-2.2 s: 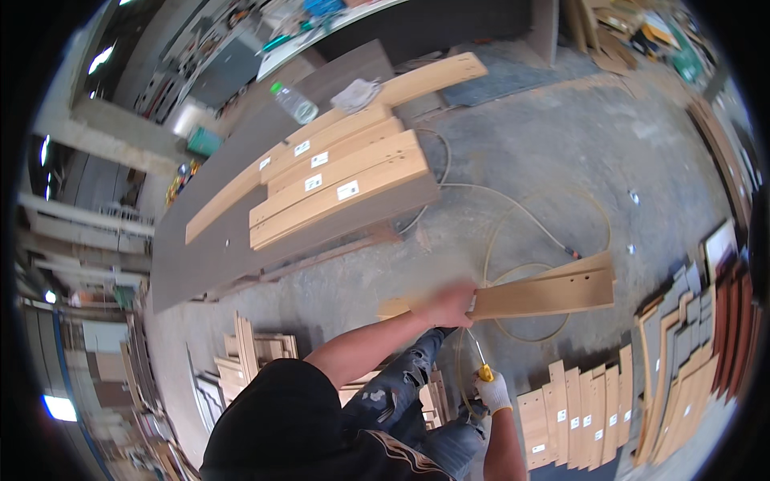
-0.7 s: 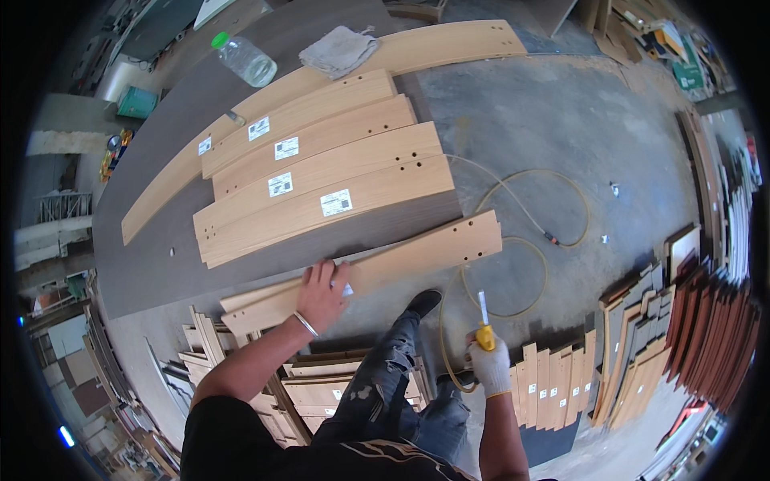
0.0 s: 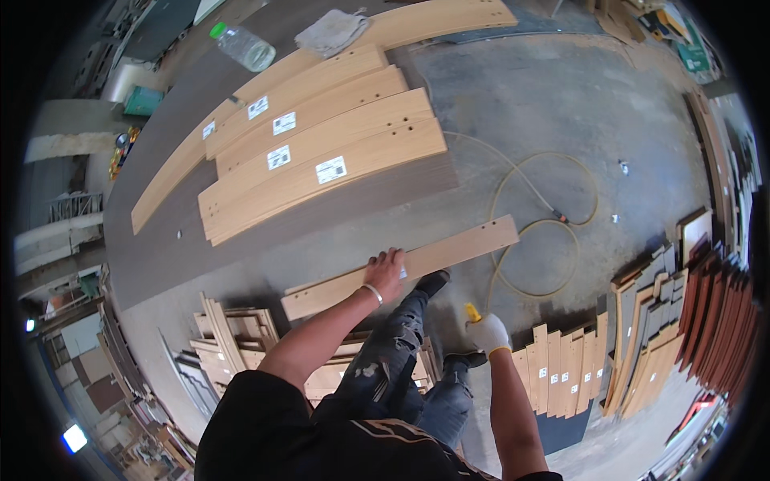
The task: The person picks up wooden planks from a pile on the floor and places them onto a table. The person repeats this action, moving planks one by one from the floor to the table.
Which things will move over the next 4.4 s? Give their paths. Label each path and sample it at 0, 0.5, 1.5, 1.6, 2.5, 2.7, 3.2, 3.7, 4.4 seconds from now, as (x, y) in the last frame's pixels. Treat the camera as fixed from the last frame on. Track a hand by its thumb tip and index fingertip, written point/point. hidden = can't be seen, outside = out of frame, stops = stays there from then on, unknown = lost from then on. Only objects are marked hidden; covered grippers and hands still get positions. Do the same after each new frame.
yellow air blow gun with hose: (473, 314) (432, 294) (464, 320) (457, 323) (461, 316) (464, 324) (461, 341) (449, 363) (486, 378)
bunch of light wooden planks: (407, 267) (418, 263) (346, 242) (352, 248) (332, 217) (333, 214) (326, 202) (304, 189) (311, 157)
left hand: (399, 277)/(404, 253) (425, 266)/(429, 247) (320, 263)/(323, 219) (328, 271)/(329, 228) (314, 240)/(311, 204) (315, 238)/(312, 203) (309, 229)/(302, 196) (302, 212)/(289, 182) (290, 134)/(277, 121)
right hand: (479, 317)/(485, 322) (439, 303)/(448, 303) (458, 330)/(460, 329) (454, 331)/(457, 328) (458, 323)/(461, 320) (459, 331)/(463, 328) (456, 348)/(460, 342) (448, 367)/(451, 360) (479, 366)/(478, 363)

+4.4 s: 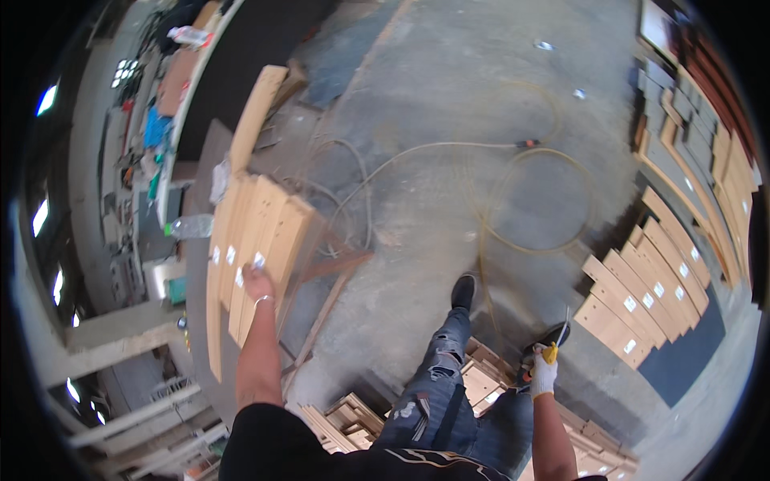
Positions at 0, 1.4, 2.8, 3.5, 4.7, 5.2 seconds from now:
yellow air blow gun with hose: (551, 354) (581, 352) (587, 351) (586, 352) (585, 351) (578, 371)
bunch of light wooden planks: (627, 302) (643, 325) (655, 325) (655, 335) (667, 324) (663, 348)
left hand: (249, 266)/(239, 263) (603, 306)/(614, 289) (623, 308)/(624, 295) (615, 314)/(618, 300) (635, 306)/(633, 293) (619, 330)/(611, 322)
right hand: (534, 347)/(533, 344) (584, 344)/(578, 340) (590, 341)/(586, 338) (589, 342)/(584, 337) (589, 341)/(584, 337) (581, 361)/(578, 357)

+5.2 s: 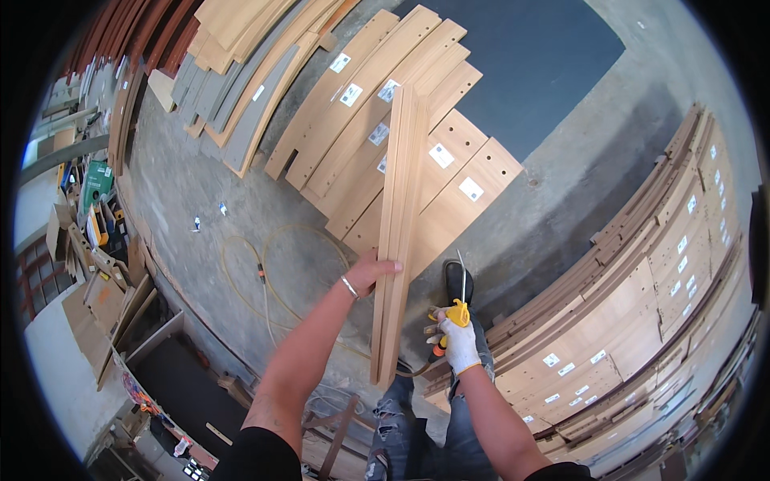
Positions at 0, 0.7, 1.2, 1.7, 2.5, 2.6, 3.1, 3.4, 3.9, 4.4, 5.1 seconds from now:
yellow air blow gun with hose: (460, 314) (459, 321) (468, 319) (427, 325) (333, 394) (315, 410) (286, 434) (286, 434) (299, 433) (356, 434) (385, 293)
bunch of light wooden planks: (398, 228) (321, 220) (310, 214) (243, 244) (209, 457) (236, 471) outside outside outside outside hidden
left hand: (400, 264)/(404, 254) (368, 267)/(349, 240) (361, 212)/(333, 202) (313, 256)/(281, 241) (253, 432)/(237, 422) (279, 443)/(264, 434) (325, 478)/(316, 478) outside (324, 476)/(307, 473) (295, 449)/(285, 446) (282, 282)/(284, 274)
right hand: (440, 314)/(438, 312) (442, 325)/(439, 322) (447, 322)/(445, 321) (411, 337)/(412, 337) (339, 400)/(342, 390) (319, 416)/(321, 408) (300, 439)/(302, 438) (299, 440)/(301, 435) (313, 434)/(319, 434) (365, 445)/(367, 434) (379, 311)/(385, 311)

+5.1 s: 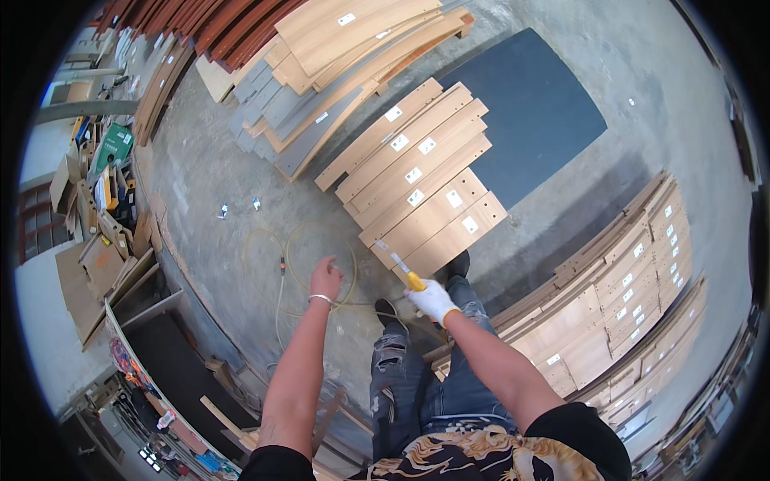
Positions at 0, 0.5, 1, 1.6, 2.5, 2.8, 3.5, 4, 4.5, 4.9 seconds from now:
yellow air blow gun with hose: (414, 281) (449, 268) (434, 258) (448, 247) (452, 245) (463, 252) (469, 275) (464, 275) (487, 236) (438, 300)
bunch of light wooden planks: (399, 142) (399, 142) (399, 134) (399, 131) (414, 143) (406, 175) (412, 246) (418, 246) (385, 182) (354, 160)
left hand: (336, 267)/(336, 261) (388, 171)/(374, 147) (385, 161)/(375, 140) (390, 158)/(377, 140) (408, 166)/(397, 149) (411, 187)/(408, 176) (416, 264)/(419, 262) (422, 262)/(413, 253) (385, 217)/(365, 195) (371, 204)/(349, 185)
right hand: (409, 292)/(411, 294) (435, 272)/(435, 277) (424, 259)/(425, 267) (437, 247)/(437, 255) (440, 246)/(439, 249) (452, 253)/(449, 255) (453, 274)/(451, 276) (447, 280)/(445, 284) (467, 241)/(468, 248) (439, 303)/(447, 301)

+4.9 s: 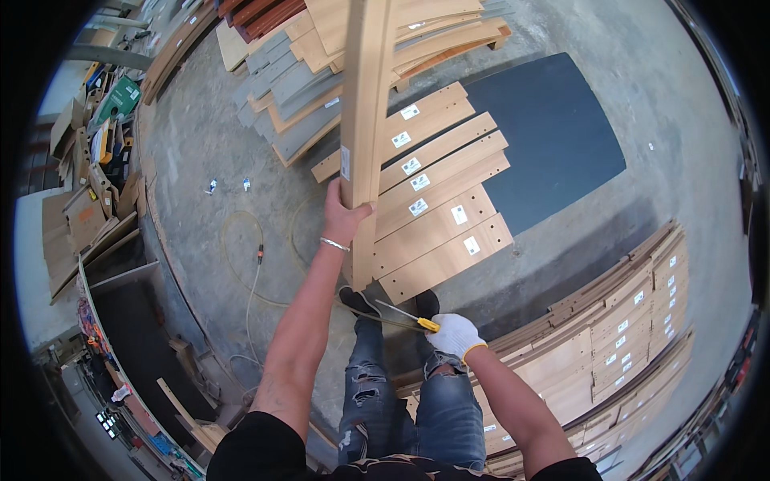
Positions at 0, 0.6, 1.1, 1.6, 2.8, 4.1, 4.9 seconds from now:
yellow air blow gun with hose: (428, 325) (451, 321) (426, 378) (323, 396) (323, 415) (433, 346) (436, 321)
bunch of light wooden planks: (363, 150) (280, 179) (262, 297) (266, 425) (241, 456) hidden hidden
left hand: (372, 204)/(351, 179) (314, 209)/(302, 192) (291, 328)/(275, 317) (285, 442)/(268, 434) (271, 464)/(250, 465) (357, 297)/(351, 285) (380, 239)/(372, 217)
right hand: (429, 328)/(438, 327) (449, 327)/(458, 322) (427, 378)/(428, 369) (327, 403)/(328, 399) (327, 421)/(331, 419) (438, 351)/(440, 348) (432, 321)/(438, 325)

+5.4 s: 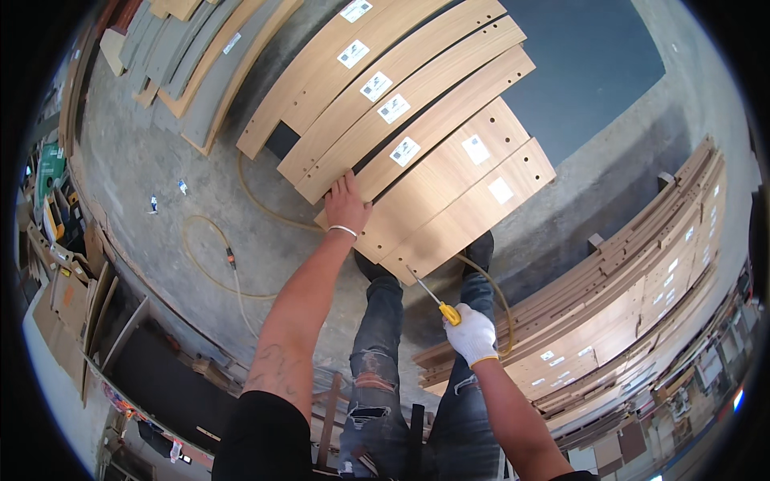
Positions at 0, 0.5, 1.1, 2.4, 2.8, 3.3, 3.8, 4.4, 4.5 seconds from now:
yellow air blow gun with hose: (450, 314) (443, 312) (442, 308) (440, 306) (437, 307) (446, 305) (480, 299) (481, 285) (484, 268)
bunch of light wooden planks: (410, 147) (395, 120) (401, 127) (382, 102) (396, 98) (395, 103) (396, 250) (412, 260) (404, 257)
left hand: (369, 204)/(350, 172) (356, 172)/(341, 142) (394, 167)/(374, 144) (380, 131)/(360, 104) (385, 124)/(365, 85) (383, 142)/(366, 106) (366, 262)/(364, 250) (374, 269)/(371, 255) (367, 269)/(367, 258)
right hand: (448, 319)/(457, 317) (442, 318)/(453, 317) (438, 313)/(450, 312) (438, 311)/(449, 313) (438, 313)/(448, 314) (446, 311)/(456, 309) (476, 306)/(483, 303) (477, 291)/(483, 292) (482, 277)/(486, 280)

